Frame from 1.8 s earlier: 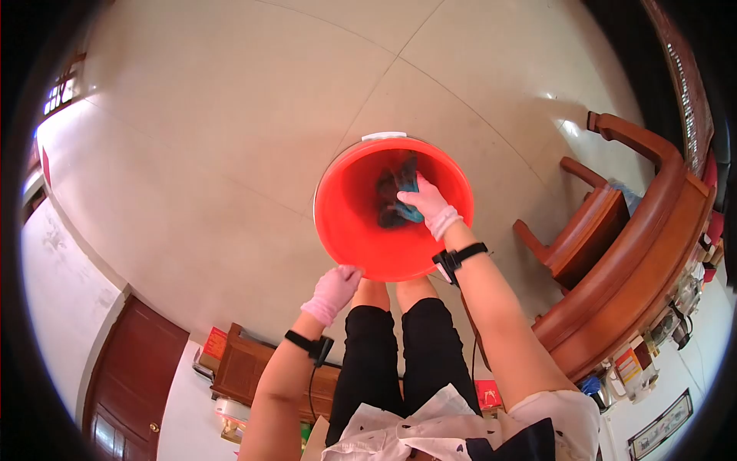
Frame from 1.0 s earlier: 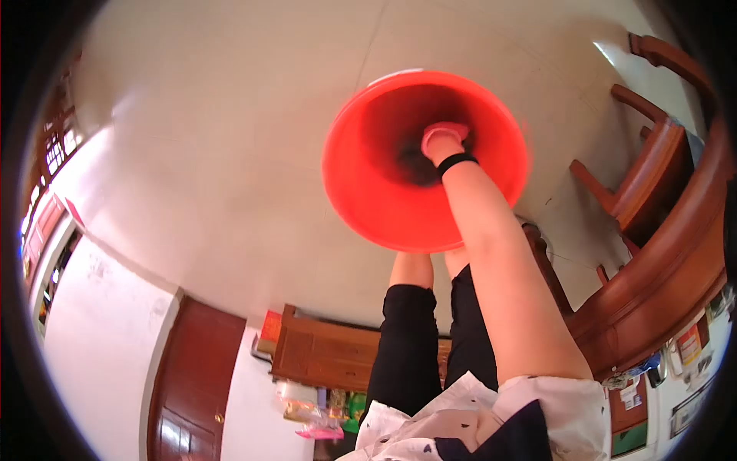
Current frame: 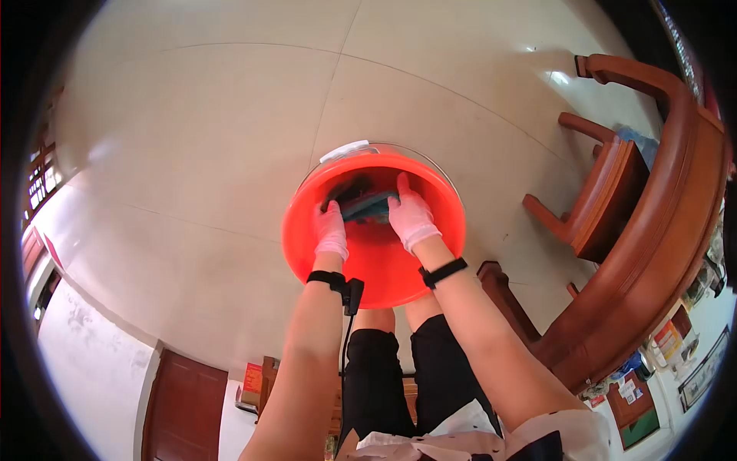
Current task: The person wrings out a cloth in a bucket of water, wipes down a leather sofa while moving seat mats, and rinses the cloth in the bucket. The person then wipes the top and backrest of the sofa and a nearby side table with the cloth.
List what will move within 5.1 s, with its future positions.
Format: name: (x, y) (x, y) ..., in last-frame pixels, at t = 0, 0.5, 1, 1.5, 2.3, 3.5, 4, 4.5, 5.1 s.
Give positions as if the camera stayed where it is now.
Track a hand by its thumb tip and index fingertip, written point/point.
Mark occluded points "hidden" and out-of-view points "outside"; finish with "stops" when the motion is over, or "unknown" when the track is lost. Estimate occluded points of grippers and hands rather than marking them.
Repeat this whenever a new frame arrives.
teal patterned cloth: (366, 207) (365, 206) (371, 219) (374, 248) (374, 249) hidden (361, 257) (385, 291) hidden
left hand: (339, 196)/(331, 194) (362, 193)/(349, 181) (364, 211)/(353, 187) (366, 256)/(361, 240) (353, 225)/(357, 229) (399, 244)/(392, 246) (372, 234)/(372, 243) (308, 286)/(307, 286) unknown
right hand: (386, 197)/(395, 179) (374, 199)/(378, 187) (383, 234)/(367, 230) (387, 218)/(373, 226) (380, 231)/(383, 223) (365, 286)/(355, 282) (373, 288)/(355, 276) (461, 262)/(454, 275) unknown

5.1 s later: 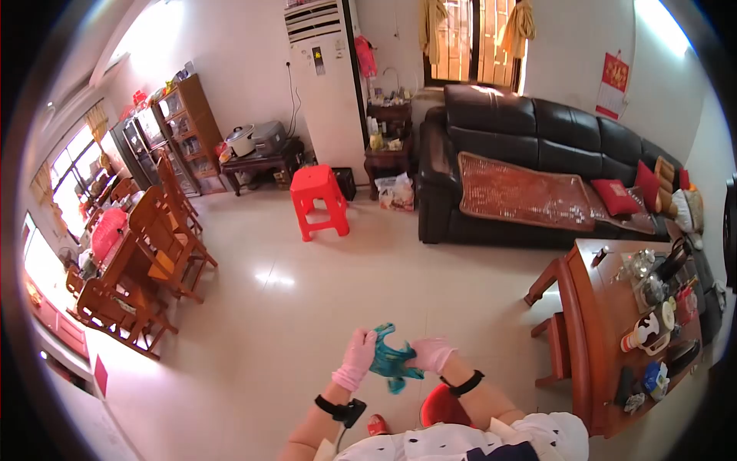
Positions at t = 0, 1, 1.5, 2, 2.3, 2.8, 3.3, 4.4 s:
teal patterned cloth: (393, 360) (362, 202) (346, 168) (339, 149) (336, 126) (322, 140) (333, 135) (337, 130)
left hand: (373, 328)/(369, 329) (341, 198)/(349, 203) (326, 152)/(326, 149) (325, 151)/(325, 149) (326, 125)/(325, 124) (306, 130)/(313, 128) (332, 131)/(323, 128) (303, 125)/(296, 127)
right hand: (404, 362)/(414, 351) (372, 189)/(378, 192) (362, 155)/(365, 153) (344, 143)/(344, 137) (352, 118)/(348, 115) (313, 124)/(308, 125) (318, 127)/(314, 128) (323, 128)/(325, 126)

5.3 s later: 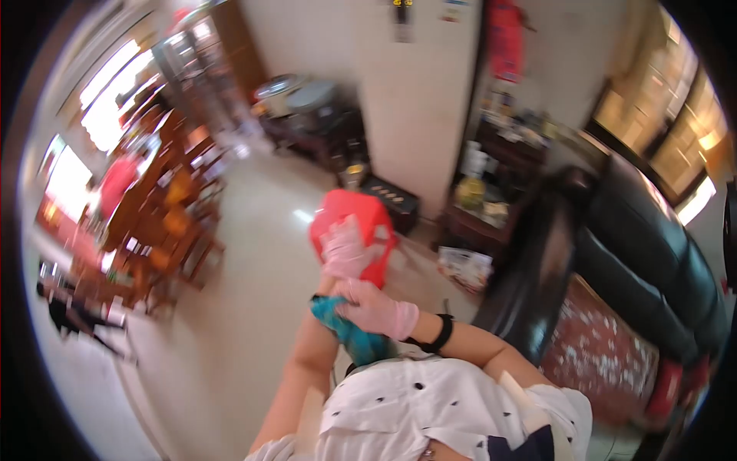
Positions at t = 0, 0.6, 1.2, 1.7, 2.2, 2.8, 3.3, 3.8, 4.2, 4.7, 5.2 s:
teal patterned cloth: (351, 332) (433, 241) (521, 167) (550, 175) (588, 193) (650, 228) (654, 219) (633, 225) (624, 260) (548, 400) outside
left hand: (370, 249)/(350, 218) (444, 186)/(443, 184) (501, 171)/(506, 159) (548, 172)/(546, 164) (591, 122)/(589, 138) (567, 52)/(565, 64) (532, 69)/(527, 58) (498, 55)/(499, 73) (509, 65)/(505, 79) (559, 148)/(558, 157) (575, 286)/(575, 253)
right hand: (338, 308)/(332, 300) (432, 210)/(427, 205) (510, 156)/(516, 149) (558, 167)/(552, 157) (604, 189)/(598, 177) (664, 231)/(659, 219) (659, 203)/(656, 204) (643, 222)/(636, 216) (631, 273)/(626, 263) (553, 425)/(563, 411) outside

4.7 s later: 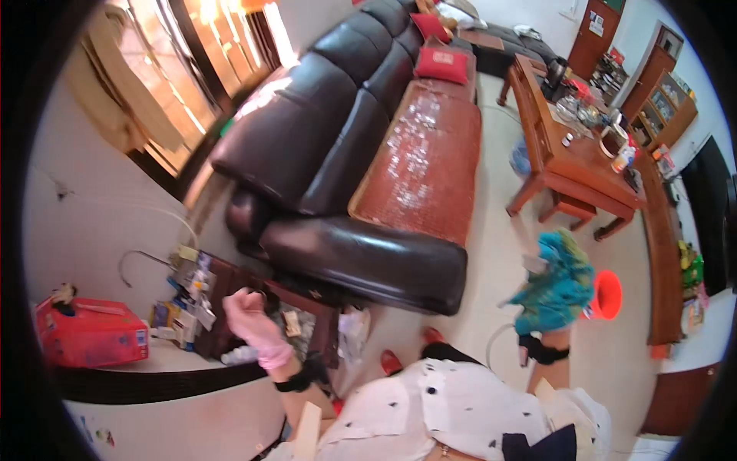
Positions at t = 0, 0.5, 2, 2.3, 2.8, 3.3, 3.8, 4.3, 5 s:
teal patterned cloth: (554, 284) (613, 277) (476, 39) (449, 50) (406, 60) (387, 74) (366, 64) (262, 162) (249, 171)
left hand: (233, 290)/(245, 292) (403, 247)/(361, 250) (387, 99)/(371, 115) (359, 99)/(353, 134) (279, 116)/(278, 120) (250, 131)/(250, 133) (245, 154)/(247, 153) (236, 171)/(235, 172) (274, 331)/(265, 351)
right hand: (580, 275)/(564, 264) (630, 263)/(620, 253) (471, 24)/(460, 22) (450, 38)/(441, 36) (404, 46)/(395, 45) (381, 61)/(380, 64) (361, 50)/(361, 56) (261, 180)/(247, 180) (254, 185)/(243, 187)

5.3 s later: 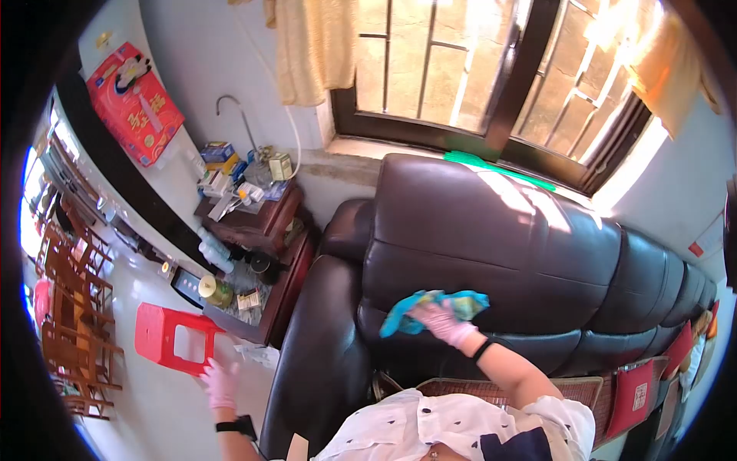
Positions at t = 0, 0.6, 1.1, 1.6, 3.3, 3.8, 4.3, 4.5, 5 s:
teal patterned cloth: (434, 309) (356, 220) (351, 223) (317, 268) (506, 352) (520, 365) (405, 355) (560, 305) (519, 187)
left hand: (236, 366)/(209, 355) (278, 354)/(255, 346) (280, 356)/(266, 349) (277, 354)/(258, 346) (275, 349)/(273, 354) (278, 348)/(273, 359) (279, 348)/(276, 360) (282, 346)/(274, 352) (322, 273)/(308, 250)
right hand: (423, 318)/(407, 312) (347, 205)/(359, 194) (345, 207)/(359, 194) (290, 296)/(296, 297) (481, 355)/(493, 349) (506, 370)/(512, 359) (430, 339)/(420, 339) (568, 298)/(574, 292) (515, 198)/(518, 183)

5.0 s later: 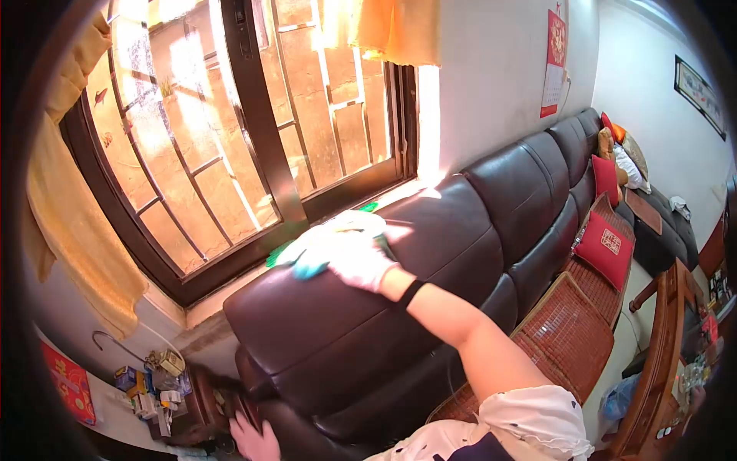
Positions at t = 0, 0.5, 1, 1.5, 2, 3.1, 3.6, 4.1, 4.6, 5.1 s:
teal patterned cloth: (332, 244) (487, 262) (484, 282) (401, 328) (274, 303) (289, 376) (328, 416) (456, 347) (358, 225) (505, 276)
left hand: (263, 425)/(239, 416) (283, 283)/(250, 270) (290, 275)/(265, 273) (377, 298)/(380, 298) (344, 291)/(308, 265) (360, 366)/(343, 349) (332, 407)/(321, 406) (466, 370)/(467, 343) (289, 335)/(251, 320) (314, 423)/(278, 420)
right hand: (335, 257)/(329, 241) (477, 262)/(488, 253) (536, 239)/(483, 217) (428, 305)/(410, 290) (513, 334)/(505, 335) (547, 368)/(541, 371) (551, 366)/(547, 369) (467, 326)/(451, 327) (349, 238)/(351, 230) (483, 272)/(488, 269)

